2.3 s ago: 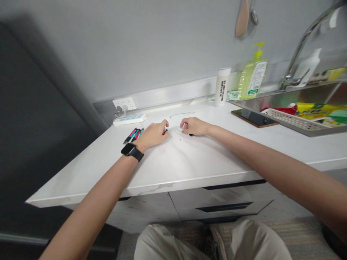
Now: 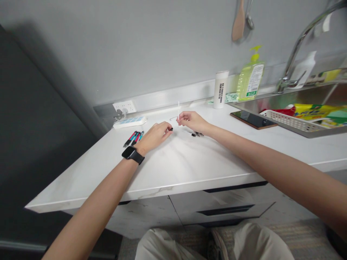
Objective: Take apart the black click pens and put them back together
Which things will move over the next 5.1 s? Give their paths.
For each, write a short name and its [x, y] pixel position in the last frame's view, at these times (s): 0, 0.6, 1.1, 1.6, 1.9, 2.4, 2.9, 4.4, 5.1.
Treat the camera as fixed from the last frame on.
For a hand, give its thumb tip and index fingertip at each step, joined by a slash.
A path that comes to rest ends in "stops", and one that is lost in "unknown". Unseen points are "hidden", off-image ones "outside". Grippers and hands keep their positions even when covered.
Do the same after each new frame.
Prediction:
black click pen (grip and tip section): [170, 129] [170, 130] [170, 130] [170, 129] [167, 129] [163, 134] [164, 134] [171, 133] [173, 135]
thin white pen refill: [178, 113] [179, 117] [174, 123] [174, 124] [172, 123] [170, 131] [170, 132] hidden hidden
white pen barrel with black clicker: hidden hidden hidden hidden hidden [180, 129] [179, 130] [180, 126] [179, 122]
left hand: [172, 132]/[172, 131] [172, 133]/[172, 132] [173, 133]/[172, 131] [172, 133]/[171, 131] [168, 132]/[169, 130] [163, 135]/[163, 137] [163, 135]/[165, 136] [172, 137]/[173, 130] [174, 135]/[173, 126]
right hand: [176, 122]/[178, 122] [177, 126]/[175, 124] [175, 124]/[174, 121] [178, 127]/[177, 120] [187, 132]/[188, 131] [184, 130]/[183, 130] [184, 132]/[183, 131] [181, 126]/[180, 119] [176, 123]/[179, 115]

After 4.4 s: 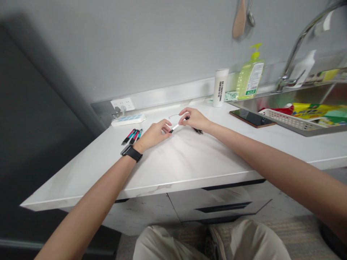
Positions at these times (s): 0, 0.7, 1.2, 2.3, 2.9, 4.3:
right hand: [180, 124]/[179, 117] [175, 121]/[178, 113] [173, 118]/[176, 115] stops

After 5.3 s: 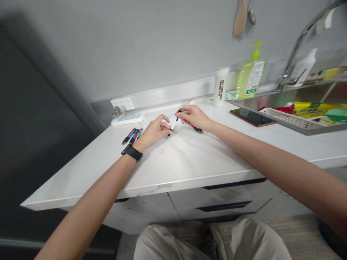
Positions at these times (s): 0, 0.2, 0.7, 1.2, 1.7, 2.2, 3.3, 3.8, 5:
black click pen (grip and tip section): [170, 132] [171, 133] [173, 125] [196, 127] [197, 128] [195, 128] stops
white pen barrel with black clicker: [176, 119] [177, 120] [181, 112] [190, 117] [190, 118] [186, 119] [185, 126] [187, 127] [188, 125]
left hand: [171, 132]/[168, 124] [172, 133]/[169, 124] [175, 136]/[171, 134] [171, 139]/[168, 141] stops
right hand: [175, 115]/[179, 118] [174, 116]/[181, 118] [181, 101]/[183, 106] [180, 104]/[183, 107] [180, 105]/[183, 108] [181, 116]/[177, 112] [186, 128]/[184, 125] [188, 128]/[185, 126] [190, 126]/[187, 122]

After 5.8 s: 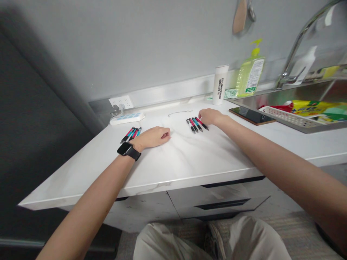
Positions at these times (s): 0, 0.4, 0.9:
left hand: [169, 138]/[167, 140] [146, 130]/[143, 132] [141, 136]/[135, 138]
right hand: [203, 121]/[200, 119] [193, 116]/[190, 118] [189, 121]/[188, 123]

